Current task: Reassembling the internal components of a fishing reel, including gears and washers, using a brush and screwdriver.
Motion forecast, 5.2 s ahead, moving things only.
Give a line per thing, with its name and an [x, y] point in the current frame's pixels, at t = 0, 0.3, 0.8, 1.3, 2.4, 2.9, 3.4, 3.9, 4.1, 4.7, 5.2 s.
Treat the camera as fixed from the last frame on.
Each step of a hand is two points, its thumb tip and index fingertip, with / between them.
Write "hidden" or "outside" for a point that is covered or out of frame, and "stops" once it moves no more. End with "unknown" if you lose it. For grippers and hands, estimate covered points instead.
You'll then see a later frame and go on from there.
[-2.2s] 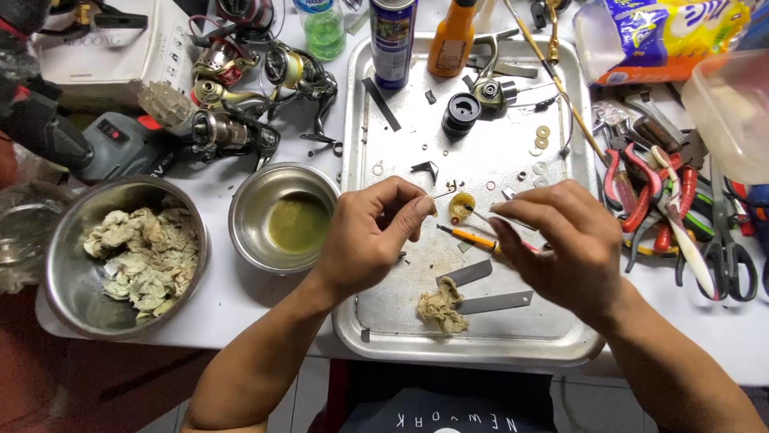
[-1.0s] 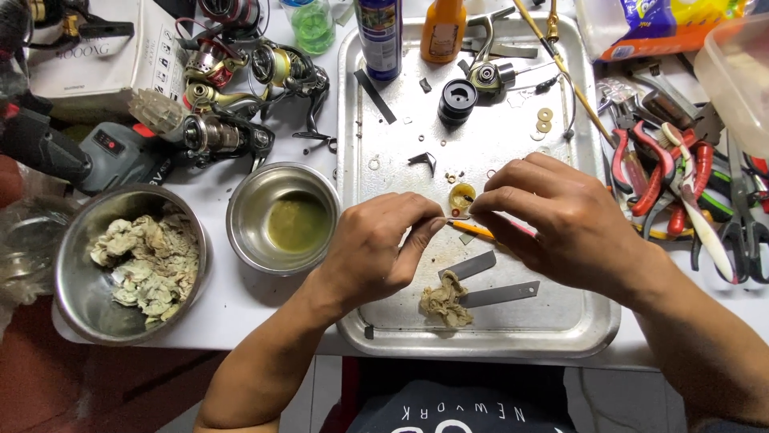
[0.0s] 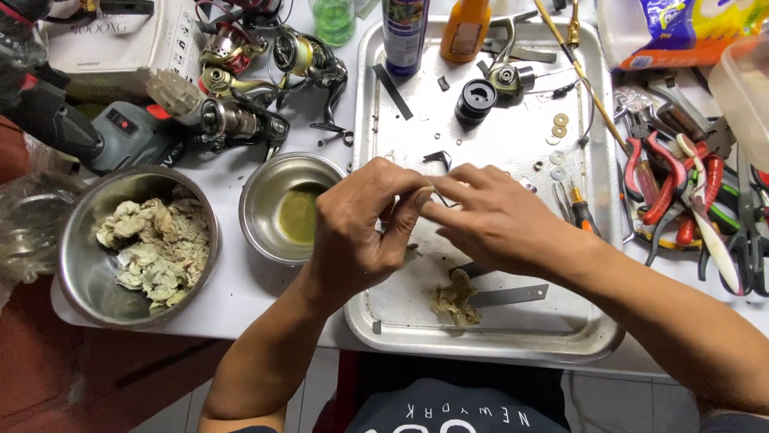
thin bent metal pin: [440, 196] [426, 192] [434, 219] [539, 252] hidden hidden hidden hidden hidden hidden hidden
dark fishing reel rotor: hidden hidden [466, 258] [539, 268] [542, 273] [542, 277] [491, 233] [474, 228] [476, 233] [477, 241] [481, 241]
left hand: [426, 190]/[431, 183] [406, 183]/[407, 183] [417, 209]/[418, 214] [502, 257]/[510, 258] [537, 245]/[530, 256] [542, 308]/[539, 230] [510, 265]/[512, 197] [487, 242]/[500, 198] [490, 248]/[505, 206] [496, 256]/[511, 211] [496, 259]/[511, 212]
right hand: [441, 231]/[420, 208] [425, 215]/[404, 225] [482, 250]/[448, 230] [553, 247]/[499, 258] [544, 253]/[489, 256] [556, 257]/[487, 268] [505, 217]/[463, 211] [508, 225]/[508, 211] [508, 226]/[507, 224] [511, 223]/[507, 225] [514, 220]/[511, 220]

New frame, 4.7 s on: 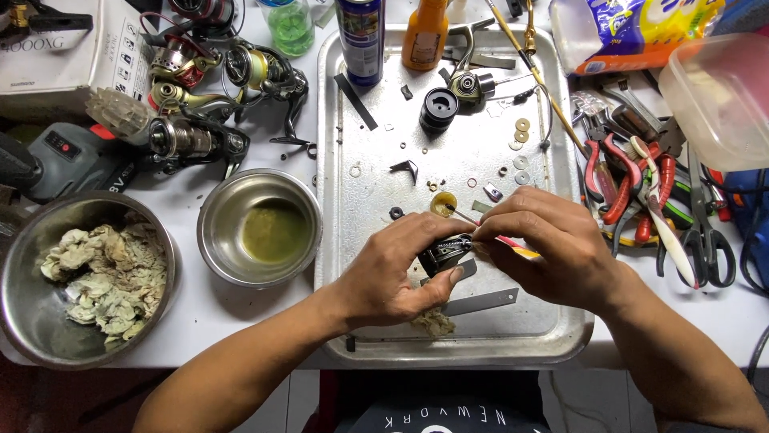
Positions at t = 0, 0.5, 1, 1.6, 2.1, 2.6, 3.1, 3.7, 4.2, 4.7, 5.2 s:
pink-handled brush: [490, 233] [490, 233] [490, 233] [490, 233] [490, 233] [490, 233] [490, 233] [494, 221] [568, 239] [548, 234] [543, 241]
dark fishing reel rotor: [445, 255] [449, 255] [445, 237] [442, 232] [442, 234] [442, 232] [426, 210] [417, 196] [420, 209] [431, 222] [430, 222]
left hand: [464, 269]/[477, 223] [465, 272]/[476, 224] [461, 261]/[461, 211] [457, 251]/[455, 206] [457, 250]/[456, 207] [459, 250]/[455, 205] [446, 234]/[435, 183] [435, 225]/[429, 174] [430, 231]/[433, 199] [428, 235]/[445, 208] [428, 234]/[442, 211]
right hand: [476, 235]/[473, 238] [479, 232]/[476, 232] [477, 234]/[481, 227] [465, 228]/[463, 224] [465, 227]/[461, 223] [468, 224]/[466, 222] [509, 182]/[519, 175] [482, 227]/[491, 220] [572, 222]/[543, 223] [522, 236]/[513, 225] [512, 233]/[522, 237]

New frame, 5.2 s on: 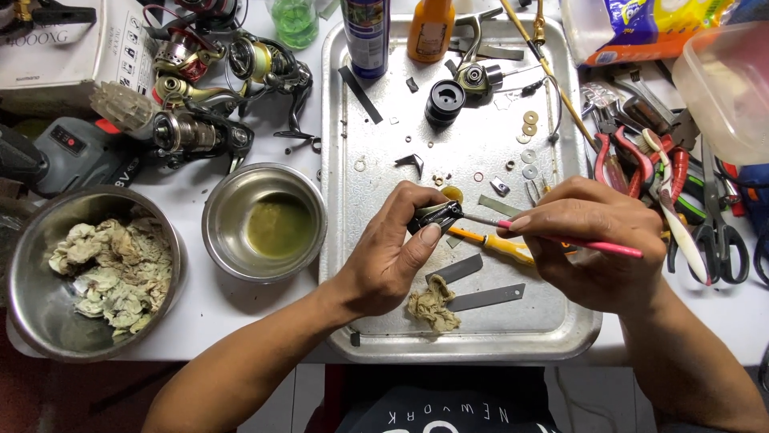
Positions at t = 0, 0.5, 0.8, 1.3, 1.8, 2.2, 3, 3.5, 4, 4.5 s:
pink-handled brush: [553, 237] [564, 239] [557, 242] [573, 216] [569, 226] [574, 227] [559, 250] [548, 191] [506, 208] [508, 211]
dark fishing reel rotor: [436, 218] [439, 222] [444, 226] [447, 229] [449, 230] [449, 230] [448, 227] [452, 230] [454, 238] [454, 239]
left hand: [434, 229]/[448, 206] [438, 233]/[450, 210] [446, 243]/[455, 211] [449, 247]/[455, 211] [451, 248]/[457, 214] [452, 249]/[457, 215] [453, 246]/[458, 211] [451, 246]/[462, 221] stops
right hand: [520, 228]/[530, 233] [536, 224]/[536, 222] [525, 233]/[524, 231] [545, 224]/[539, 214] [543, 231]/[535, 221] [545, 229]/[543, 221] [529, 248]/[529, 235] [530, 216]/[515, 205] [484, 239]/[481, 221] [483, 237]/[488, 228]

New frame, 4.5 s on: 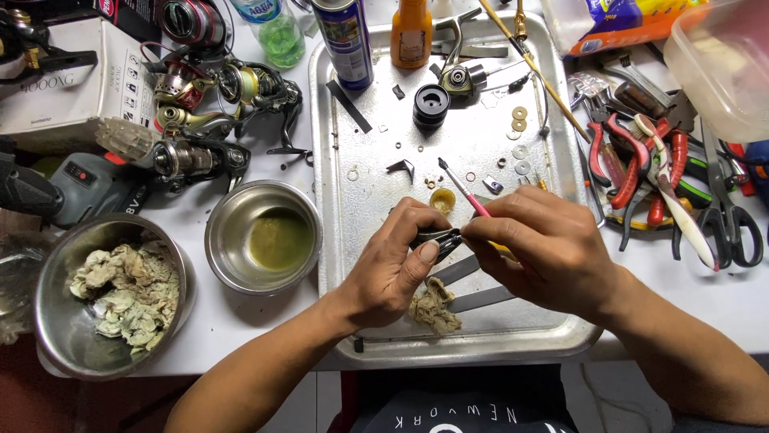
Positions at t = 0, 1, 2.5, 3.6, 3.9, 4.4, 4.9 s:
pink-handled brush: [483, 212] [482, 224] [497, 204] [485, 194] stops
dark fishing reel rotor: [437, 243] [432, 239] [379, 184] [342, 178] [351, 182] [356, 184] [349, 178]
left hand: [431, 246]/[449, 227] [423, 238]/[442, 225] [398, 201]/[389, 156] [376, 187]/[358, 148] [383, 190]/[371, 153] [387, 193]/[381, 159] [379, 188]/[370, 155]
right hand: [465, 238]/[469, 229] [464, 247]/[459, 234] [490, 211]/[485, 197] [497, 196]/[497, 189] [500, 202]/[495, 187] [572, 129]/[591, 130] [546, 146]/[568, 145]

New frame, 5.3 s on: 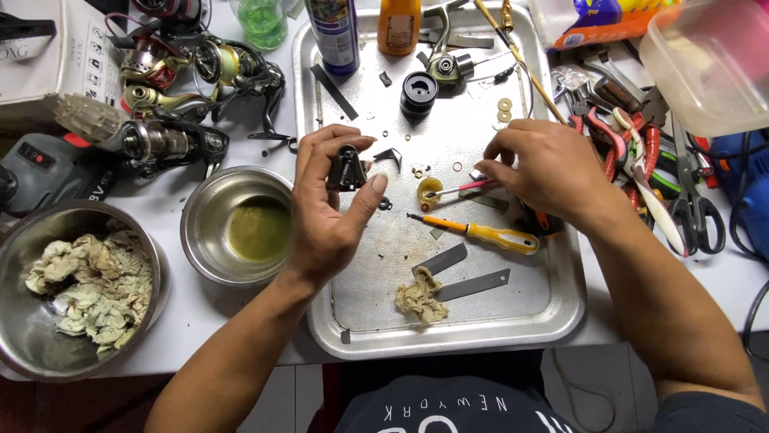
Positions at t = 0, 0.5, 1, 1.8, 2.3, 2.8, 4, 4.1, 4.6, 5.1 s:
dark fishing reel rotor: [346, 170] [346, 174] [355, 179] [374, 188] [379, 189] [390, 191] [388, 187] [387, 187] [383, 180] [351, 157]
small rotor arm cover plate: [477, 176] [448, 173] [406, 169] [378, 196] [386, 196] [395, 195] [390, 191] [389, 191] [385, 181] [353, 158]
left hand: [379, 177]/[365, 143] [382, 183]/[368, 148] [389, 188]/[376, 162] [391, 201]/[390, 163] [394, 208]/[400, 160] [398, 215]/[405, 163] [401, 210]/[407, 162] [399, 210]/[407, 166] [393, 200]/[402, 165] [363, 176]/[367, 147]
right hand: [486, 166]/[490, 160] [473, 176]/[487, 169] [412, 172]/[408, 170] [387, 197]/[392, 196] [396, 197]/[401, 188] [399, 206]/[413, 189] [437, 168]/[441, 163] [441, 170]/[450, 165] [446, 178]/[450, 171] [428, 230]/[416, 219]

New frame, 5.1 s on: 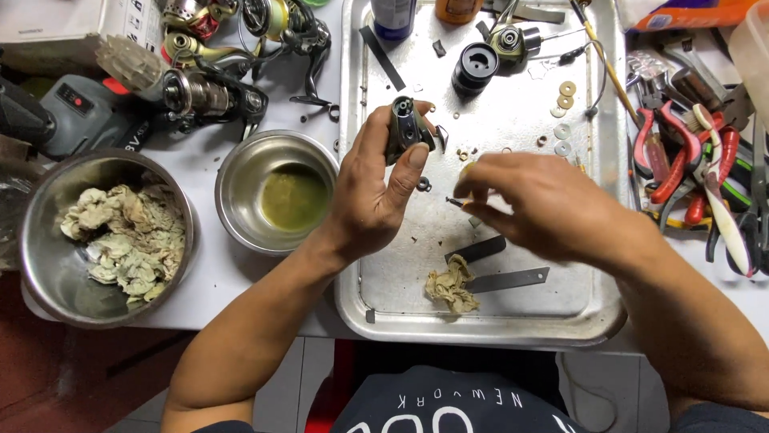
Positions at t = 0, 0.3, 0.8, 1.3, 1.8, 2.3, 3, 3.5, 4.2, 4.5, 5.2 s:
dark fishing reel rotor: [407, 129] [410, 129] [416, 137] [444, 167] [449, 173] [452, 173] [458, 182] [456, 181] [445, 176] [445, 184] [443, 175]
small rotor arm cover plate: [408, 130] [411, 130] [421, 142] [450, 172] [458, 175] [459, 177] [464, 186] [463, 185] hidden hidden hidden
yellow-handled screwdriver: [500, 221] [500, 221] [500, 221] [500, 221] [500, 221] [500, 221] [500, 221] [500, 221] [500, 221] [500, 221] [551, 219]
left hand: [420, 151]/[424, 119] [422, 152]/[424, 117] [430, 163]/[431, 116] [451, 188]/[448, 134] [462, 189]/[461, 142] [467, 199]/[464, 146] [468, 208]/[469, 152] [466, 205]/[472, 149] [455, 191]/[466, 148] [471, 196]/[471, 156] [457, 195]/[458, 144]
right hand: [471, 217]/[459, 203] [449, 240]/[445, 231] [437, 233]/[426, 222] [461, 188]/[473, 174] [464, 184]/[477, 173] [476, 195]/[491, 177] [471, 201]/[485, 195] [489, 187]/[486, 193] [475, 197]/[481, 194] [504, 221]/[509, 204] [550, 244]/[567, 218]

